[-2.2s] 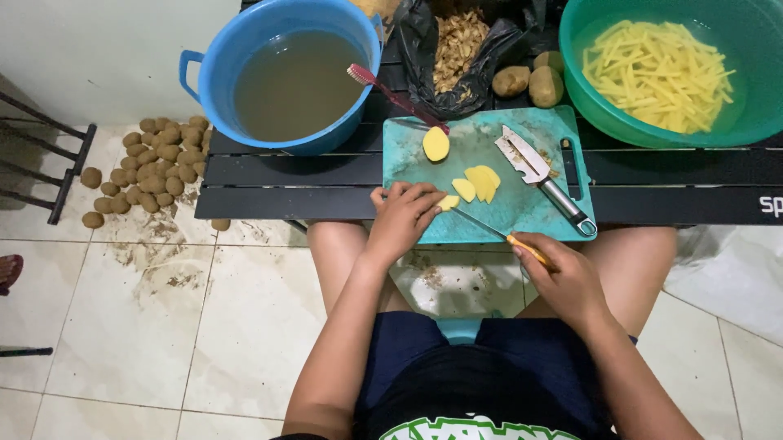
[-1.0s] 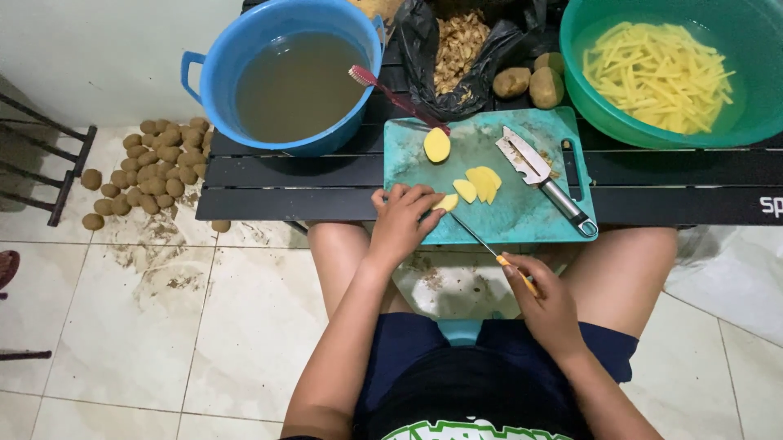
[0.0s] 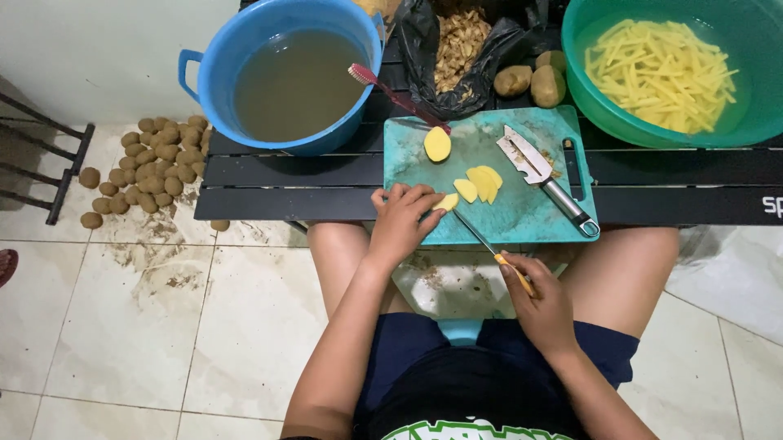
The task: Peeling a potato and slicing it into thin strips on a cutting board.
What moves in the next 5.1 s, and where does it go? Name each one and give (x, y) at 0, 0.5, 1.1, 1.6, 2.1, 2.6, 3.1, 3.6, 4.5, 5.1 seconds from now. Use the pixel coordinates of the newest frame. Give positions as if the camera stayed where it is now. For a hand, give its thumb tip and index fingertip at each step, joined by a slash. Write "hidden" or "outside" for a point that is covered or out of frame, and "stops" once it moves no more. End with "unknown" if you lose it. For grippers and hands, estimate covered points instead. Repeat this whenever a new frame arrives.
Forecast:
orange-handled knife: (493, 252) (487, 252) (485, 254) (489, 255) (514, 253) (515, 254) (525, 236) (527, 263) (532, 305) (555, 274)
right hand: (504, 268)/(501, 257) (488, 273)/(496, 263) (491, 271)/(496, 265) (493, 268)/(496, 262) (521, 277)/(524, 266) (527, 272)/(521, 267) (537, 247)/(535, 236) (546, 270)/(530, 266) (548, 324)/(539, 311) (576, 287)/(563, 278)

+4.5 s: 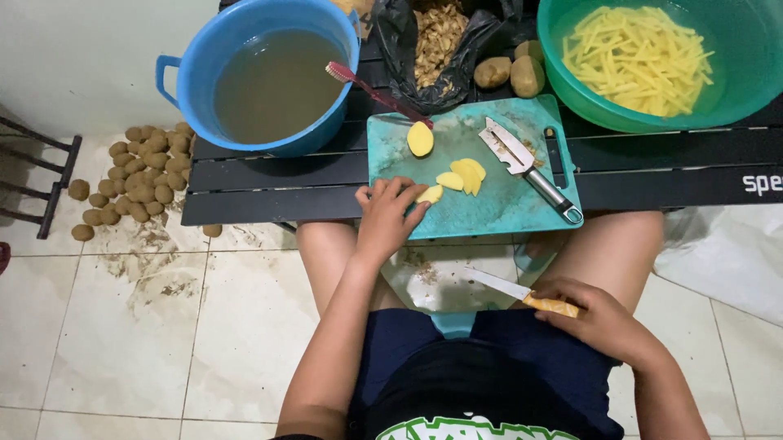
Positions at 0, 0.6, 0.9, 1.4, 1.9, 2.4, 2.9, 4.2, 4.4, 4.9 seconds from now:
orange-handled knife: (522, 295) (543, 262) (537, 274) (538, 271) (559, 271) (552, 274) (541, 279) (580, 272) (562, 272) (501, 243)
right hand: (538, 313)/(530, 300) (564, 274)/(551, 266) (559, 284)/(541, 276) (555, 282)/(541, 276) (583, 290)/(568, 276) (572, 289)/(555, 276) (558, 290)/(544, 281) (601, 294)/(600, 281) (578, 288)/(578, 281) (514, 267)/(515, 247)

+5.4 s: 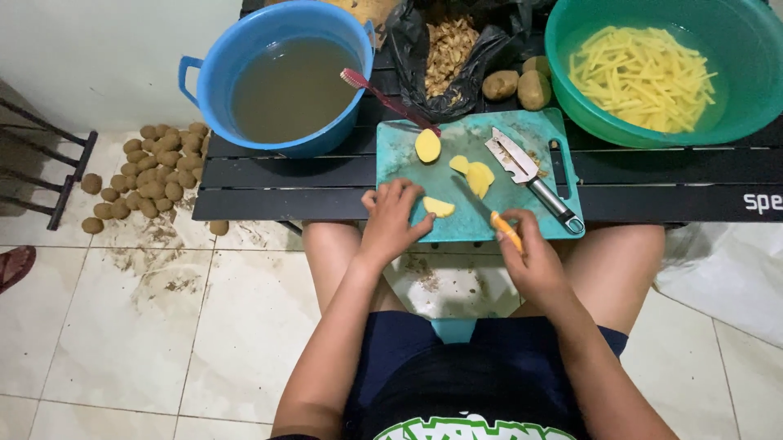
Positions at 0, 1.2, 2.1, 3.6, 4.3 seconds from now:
orange-handled knife: (489, 215) (457, 215) (462, 226) (466, 225) (454, 217)
right hand: (501, 238)/(502, 220) (469, 237)/(464, 222) (486, 260)/(473, 235) (478, 248)/(475, 230) (461, 241)/(458, 219)

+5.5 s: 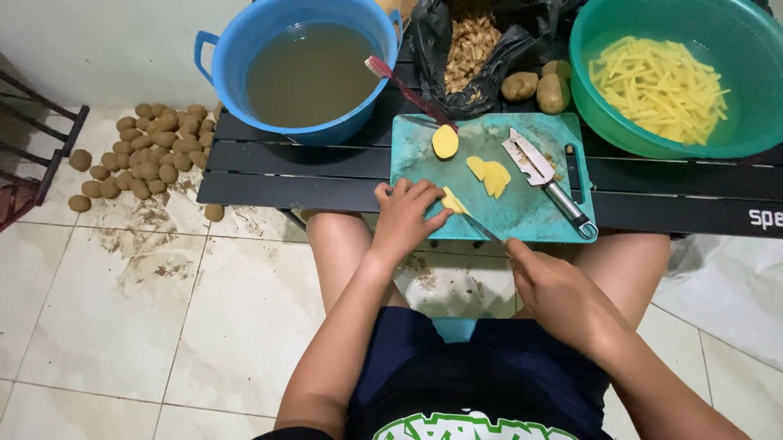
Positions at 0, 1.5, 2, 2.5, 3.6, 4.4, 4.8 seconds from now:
orange-handled knife: (492, 236) (493, 226) (472, 218) (469, 217) (473, 227) (474, 223) (469, 222)
right hand: (521, 277)/(505, 244) (508, 253)/(503, 232) (486, 245)/(480, 228) (489, 252)/(478, 240) (487, 254)/(483, 234) (486, 248)/(478, 227) (481, 253)/(474, 232)

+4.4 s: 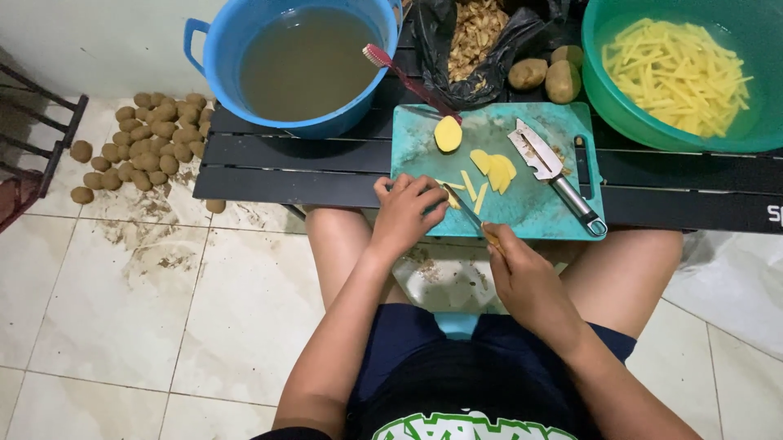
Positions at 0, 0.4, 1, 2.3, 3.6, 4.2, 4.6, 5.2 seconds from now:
orange-handled knife: (477, 222) (473, 220) (488, 238) (500, 218) (511, 221) (516, 215) (775, 95) outside
small bunch of potato strips: (469, 191) (469, 191) (469, 191) (464, 187) (476, 193) (476, 186) outside hidden
left hand: (445, 200)/(444, 200) (445, 199)/(444, 199) (447, 202)/(445, 202) (451, 202)/(453, 185) (451, 178)/(465, 181) (433, 169)/(444, 165) (441, 183)/(446, 181) (594, 113)/(598, 100)
right hand: (489, 248)/(482, 226) (485, 253)/(477, 230) (504, 274)/(497, 252) (515, 226)/(508, 214) (528, 232)/(519, 218) (539, 224)/(528, 211) (762, 128)/(781, 102) outside

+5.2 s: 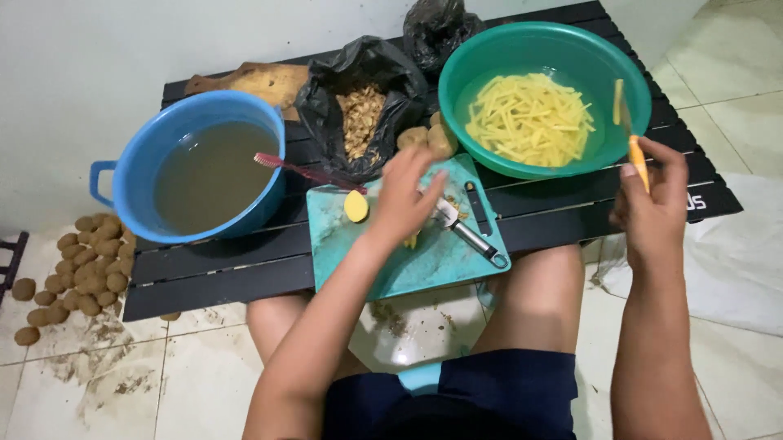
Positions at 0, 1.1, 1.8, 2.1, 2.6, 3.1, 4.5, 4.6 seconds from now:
orange-handled knife: (633, 138) (649, 158) (657, 154) (657, 156) (659, 157) (680, 119) (430, 198) (408, 226)
large pile of potato strips: (529, 119) (530, 123) (535, 126) (541, 127) (532, 121) (534, 118) (478, 136) (478, 136)
left hand: (445, 171)/(448, 158) (533, 133)/(543, 109) (538, 92)/(502, 83) (587, 153)/(576, 117) (540, 139)/(544, 107) (557, 123)/(551, 111) (356, 215)/(358, 208) (350, 235)/(352, 221)
right hand: (629, 166)/(640, 144) (633, 180)/(651, 166) (637, 176)/(655, 162) (639, 176)/(657, 164) (639, 179)/(661, 165) (651, 149)/(670, 156) (425, 225)/(433, 231) (402, 250)/(408, 249)

